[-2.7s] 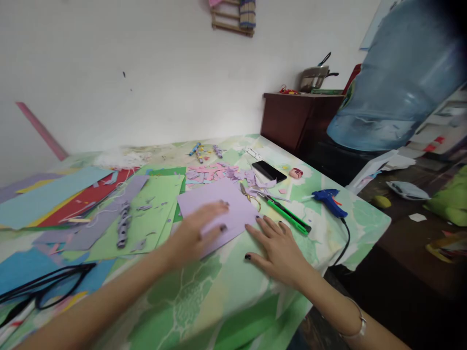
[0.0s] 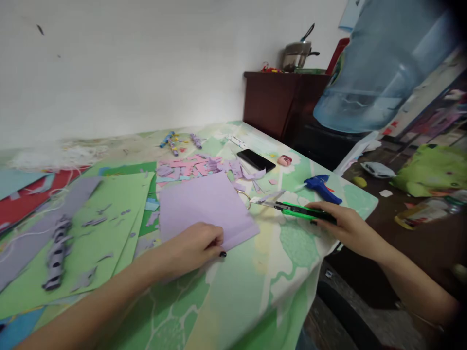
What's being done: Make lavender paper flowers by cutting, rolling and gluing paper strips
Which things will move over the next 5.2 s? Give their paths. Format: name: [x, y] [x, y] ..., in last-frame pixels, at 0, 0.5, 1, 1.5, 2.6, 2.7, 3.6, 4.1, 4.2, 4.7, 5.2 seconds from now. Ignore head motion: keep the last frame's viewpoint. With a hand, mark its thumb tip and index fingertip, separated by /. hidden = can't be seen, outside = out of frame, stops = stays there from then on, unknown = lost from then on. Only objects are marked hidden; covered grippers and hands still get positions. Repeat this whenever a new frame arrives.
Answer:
green utility knife: [298, 211] [304, 192] [299, 205] [301, 216] [299, 221] [300, 221] [299, 224] [298, 225] [297, 226] [294, 228] [294, 228]
lavender paper sheet: [204, 214] [205, 225] [200, 226] [198, 230] stops
left hand: [221, 246]/[211, 253] [228, 262]/[221, 259] [228, 253]/[228, 249] [229, 250]/[246, 238] [230, 249]/[249, 236] [229, 249]/[249, 236] [230, 247]/[249, 237] stops
right hand: [316, 218]/[305, 208] [320, 203]/[307, 188] [318, 207]/[303, 198] [324, 218]/[305, 209] [324, 216]/[301, 210] [324, 216]/[301, 210] [321, 217]/[301, 214] [322, 220]/[301, 216] [322, 220]/[300, 216] [319, 222]/[297, 218] [317, 222]/[296, 218]

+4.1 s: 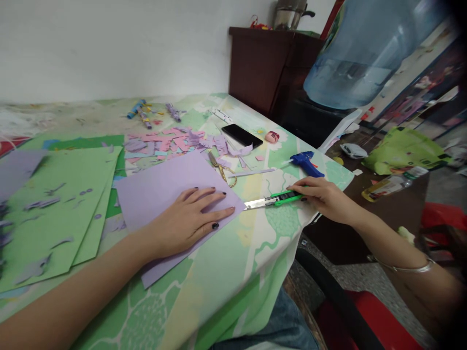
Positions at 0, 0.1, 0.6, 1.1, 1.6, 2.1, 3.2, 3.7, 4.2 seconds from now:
green utility knife: [283, 198] [282, 198] [280, 200] [279, 200] [278, 201] [281, 201] [276, 202] [274, 203] [270, 204]
left hand: [214, 222]/[234, 211] [214, 222]/[234, 211] [215, 222]/[234, 212] [213, 220]/[234, 211] [213, 220]/[233, 211] [214, 220]/[233, 210] [213, 223]/[226, 218] [209, 223]/[227, 217] [197, 246]/[225, 215]
right hand: [305, 193]/[286, 190] [305, 193]/[285, 190] [303, 195]/[282, 192] [301, 195]/[281, 192] [301, 196]/[280, 193] [304, 196]/[283, 192] [298, 196]/[277, 192] [296, 197]/[276, 194] [293, 196]/[273, 194]

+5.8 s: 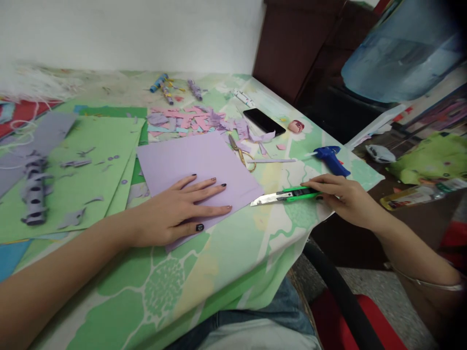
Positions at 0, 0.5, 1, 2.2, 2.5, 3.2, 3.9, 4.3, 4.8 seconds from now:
green utility knife: [296, 194] [287, 196] [285, 195] [282, 197] [284, 199] [282, 199] [280, 201] [278, 201] [275, 202]
left hand: [203, 225]/[229, 210] [204, 227]/[230, 210] [202, 226]/[228, 211] [198, 223]/[221, 216] [198, 221]/[221, 216] [198, 219]/[221, 216] [198, 220]/[221, 216] [197, 222]/[214, 220] [194, 223]/[215, 220]
right hand: [323, 192]/[301, 187] [316, 194]/[292, 187] [314, 193]/[290, 187] [313, 195]/[287, 190] [315, 197]/[288, 192] [313, 197]/[285, 191] [311, 197]/[284, 191] [308, 197]/[282, 192] [305, 199]/[280, 193]

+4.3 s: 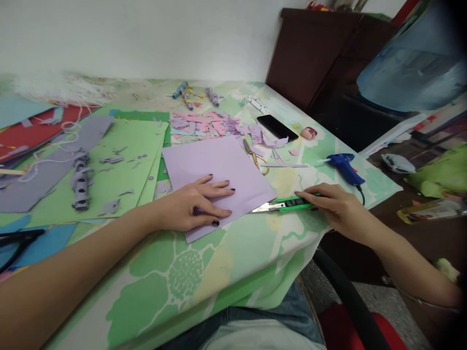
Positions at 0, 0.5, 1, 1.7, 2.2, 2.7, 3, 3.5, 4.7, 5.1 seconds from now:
green utility knife: [290, 204] [287, 206] [283, 207] [280, 208] [280, 210] [279, 209] [275, 211] [273, 211] [270, 217] [269, 219]
left hand: [215, 219]/[230, 218] [212, 219]/[231, 218] [203, 232]/[231, 216] [192, 233]/[231, 214] [190, 230]/[223, 222] [195, 226]/[211, 230] [195, 226]/[211, 229] [193, 226]/[219, 223] [193, 227]/[227, 207] unknown
right hand: [322, 203]/[295, 196] [318, 204]/[293, 197] [314, 204]/[287, 198] [310, 205]/[284, 199] [311, 206]/[285, 199] [309, 207]/[283, 199] [305, 208]/[279, 200] [303, 209]/[276, 202] [304, 215]/[274, 207] [305, 217]/[272, 208]

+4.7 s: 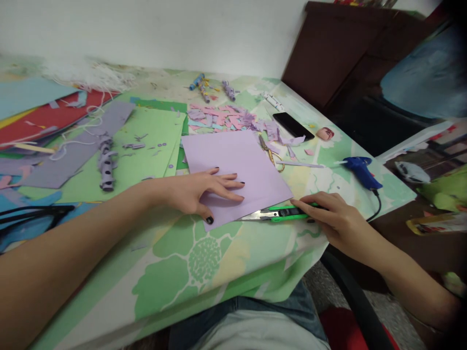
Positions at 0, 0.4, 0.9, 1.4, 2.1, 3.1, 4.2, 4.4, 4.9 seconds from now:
green utility knife: [286, 214] [285, 215] [282, 216] [279, 218] [271, 222] [293, 221] [293, 229] [281, 229] [272, 239]
right hand: [322, 214]/[291, 204] [323, 216]/[290, 205] [320, 218]/[287, 207] [315, 219]/[283, 208] [309, 221]/[276, 210] [325, 227]/[301, 211] [326, 237]/[302, 219] [312, 236]/[289, 218] [306, 253]/[284, 229]

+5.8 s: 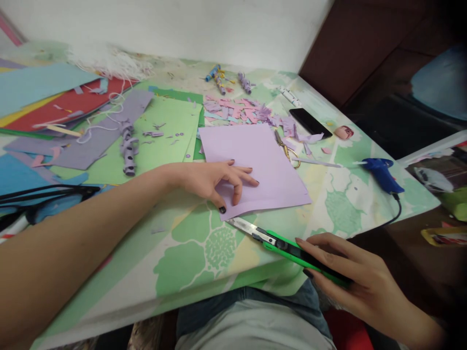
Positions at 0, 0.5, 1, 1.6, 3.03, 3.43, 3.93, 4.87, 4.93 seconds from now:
green utility knife: [287, 250] [287, 251] [296, 253] [357, 202] [412, 204] [383, 204] [392, 203] [414, 199] [414, 199]
lavender paper sheet: [252, 168] [252, 169] [251, 168] [263, 172] stops
lavender paper strip: hidden hidden [269, 208] [269, 208] [275, 207] [273, 201] [269, 153] [242, 140] [245, 133]
left hand: [225, 208]/[234, 208] [225, 208]/[233, 207] [226, 208]/[234, 207] [244, 214]/[253, 216] [260, 210]/[262, 197] [259, 218]/[263, 212] [258, 155]/[251, 156] [240, 145]/[241, 111] [246, 147]/[247, 123]
right hand: [317, 269]/[297, 244] [315, 270]/[295, 245] [329, 274]/[310, 250] [374, 215]/[368, 198] [378, 216]/[374, 201] [353, 199]/[354, 200] [305, 154]/[297, 162] [251, 158]/[251, 157] [251, 158]/[252, 156]

